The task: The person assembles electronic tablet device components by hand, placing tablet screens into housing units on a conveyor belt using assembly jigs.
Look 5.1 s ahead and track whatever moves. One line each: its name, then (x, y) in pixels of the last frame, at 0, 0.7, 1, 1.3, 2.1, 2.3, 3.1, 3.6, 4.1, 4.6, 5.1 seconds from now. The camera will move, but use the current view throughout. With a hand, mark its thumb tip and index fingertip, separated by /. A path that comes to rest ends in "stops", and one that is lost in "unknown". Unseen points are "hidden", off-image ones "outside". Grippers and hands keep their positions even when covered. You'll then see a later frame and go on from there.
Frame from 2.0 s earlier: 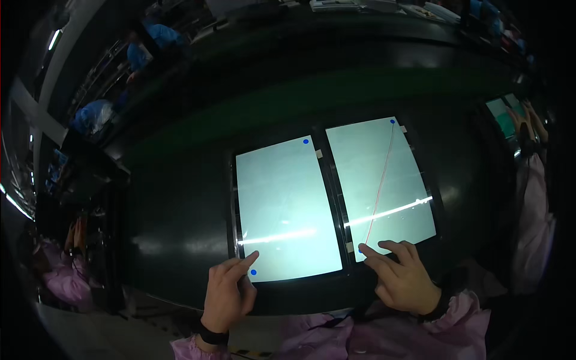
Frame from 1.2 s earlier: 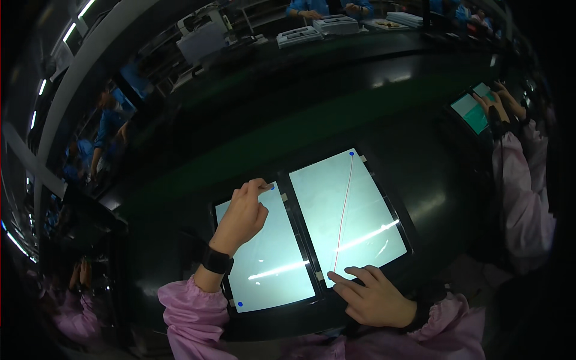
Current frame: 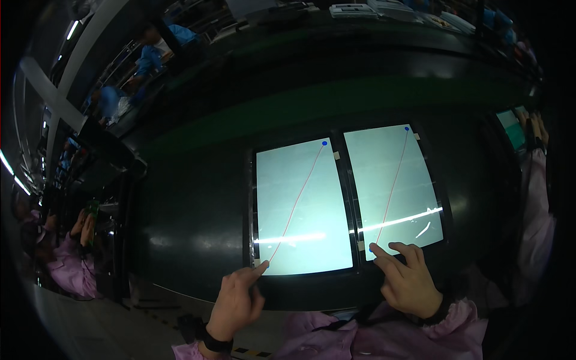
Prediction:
black tray holding two tablets: (349, 200) (349, 200) (349, 200) (349, 200) (349, 200) (349, 200) (349, 200) (349, 200) (349, 200) (355, 208) (360, 126)
left hand: (253, 291)/(267, 266) (230, 252)/(223, 228) (245, 240)/(246, 221) (239, 261)/(246, 247) (266, 187)/(276, 172) (316, 131)/(320, 123) (325, 136)/(329, 131) (323, 136)/(332, 130) (315, 124)/(318, 115) (267, 294)/(246, 253) (279, 205)/(263, 172)
right hand: (386, 283)/(379, 263) (452, 216)/(447, 187) (428, 215)/(419, 194) (423, 242)/(412, 226) (444, 159)/(436, 143) (413, 127)/(410, 118) (415, 123)/(414, 124) (412, 121)/(408, 123) (422, 117)/(416, 105) (427, 266)/(430, 241) (416, 175)/(423, 148)

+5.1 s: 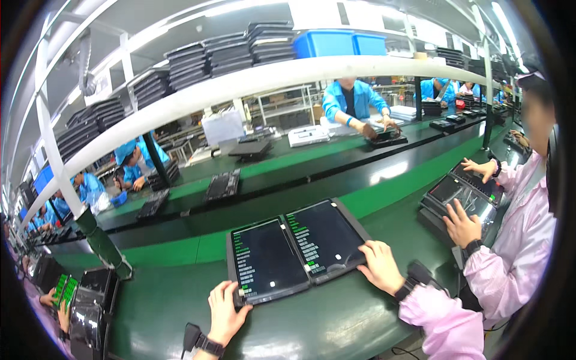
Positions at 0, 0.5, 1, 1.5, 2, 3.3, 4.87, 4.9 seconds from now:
black tray holding two tablets: (297, 249) (309, 201) stops
left hand: (250, 309)/(235, 285) (280, 275)/(278, 256) (288, 277)/(289, 264) (288, 273)/(288, 261) (287, 274)/(288, 262) (346, 350)/(343, 351) (359, 337)/(361, 334) (360, 337)/(362, 334)
right hand: (361, 269)/(361, 249) (330, 272)/(329, 257) (330, 276)/(326, 266) (326, 277)/(323, 266) stops

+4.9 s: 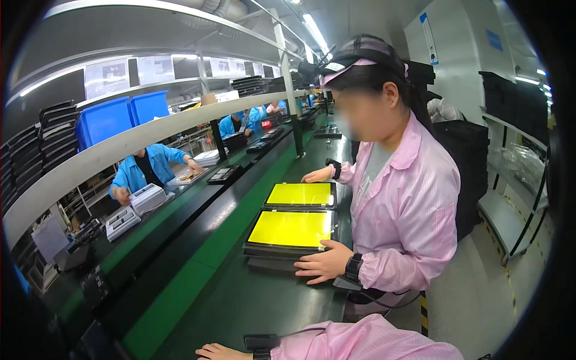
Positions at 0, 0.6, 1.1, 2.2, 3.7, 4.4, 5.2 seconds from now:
right hand: outside outside outside outside outside/(225, 349) (236, 338)/(217, 335) (242, 299)/(235, 296)

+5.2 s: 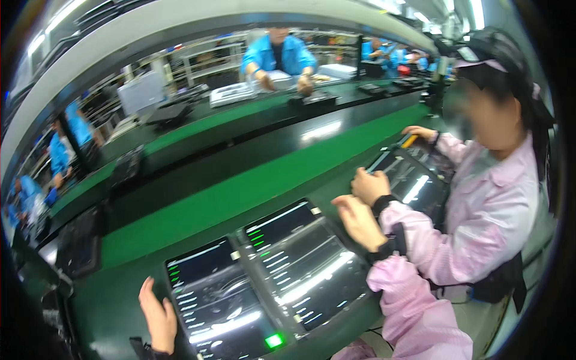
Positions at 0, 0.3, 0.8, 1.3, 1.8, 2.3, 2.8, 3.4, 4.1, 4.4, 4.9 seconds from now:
left hand: (164, 303)/(152, 283) (170, 304)/(161, 287) (168, 303)/(159, 286) (160, 295)/(156, 279) (169, 302)/(163, 289) (168, 300)/(163, 286) (164, 299)/(162, 283) (163, 293)/(160, 281) (155, 267)/(161, 265) (152, 265)/(158, 262) (152, 264)/(157, 260)
right hand: (343, 208)/(338, 203) (334, 219)/(327, 213) (335, 221)/(327, 211) (327, 220)/(320, 217) (328, 232)/(320, 219) (336, 238)/(326, 207) (344, 247)/(326, 238) (348, 262)/(341, 249) (313, 205)/(310, 205) (315, 203)/(307, 201) (350, 273)/(344, 266)

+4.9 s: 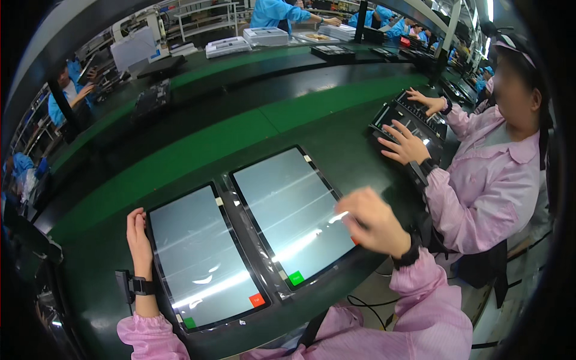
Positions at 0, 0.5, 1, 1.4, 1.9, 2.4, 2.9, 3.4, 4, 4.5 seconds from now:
left hand: (138, 215)/(143, 210) (134, 238)/(137, 232) (234, 329)/(237, 325) (229, 335)/(234, 327) (225, 332)/(226, 325) (220, 326)/(215, 324) (143, 298)/(139, 302) (174, 319)/(169, 319) (180, 329)/(152, 303) (156, 326)/(128, 303)
right hand: (347, 221)/(341, 213) (347, 274)/(341, 267) (347, 272)/(339, 266) (338, 266)/(328, 259) (317, 273)/(310, 258) (370, 213)/(369, 205) (380, 209)/(371, 204) (378, 216)/(378, 203) (318, 291)/(306, 285) (344, 266)/(330, 258)

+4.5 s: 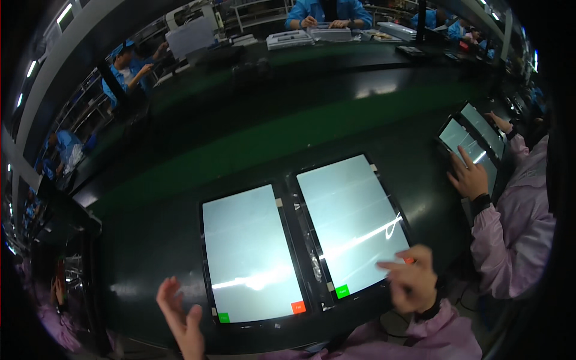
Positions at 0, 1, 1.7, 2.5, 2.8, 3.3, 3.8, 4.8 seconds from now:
left hand: (194, 307)/(172, 281) (200, 256)/(209, 246) (205, 254)/(208, 237) (193, 237)/(196, 218) (201, 227)/(205, 208) (211, 230)/(213, 208) (245, 281)/(252, 260) (238, 271)/(238, 252)
right hand: (394, 283)/(384, 273) (395, 206)/(380, 200) (376, 208)/(362, 197) (357, 189)/(340, 180) (331, 190)/(315, 181) (338, 194)/(326, 187) (379, 228)/(361, 216) (385, 232)/(367, 219)

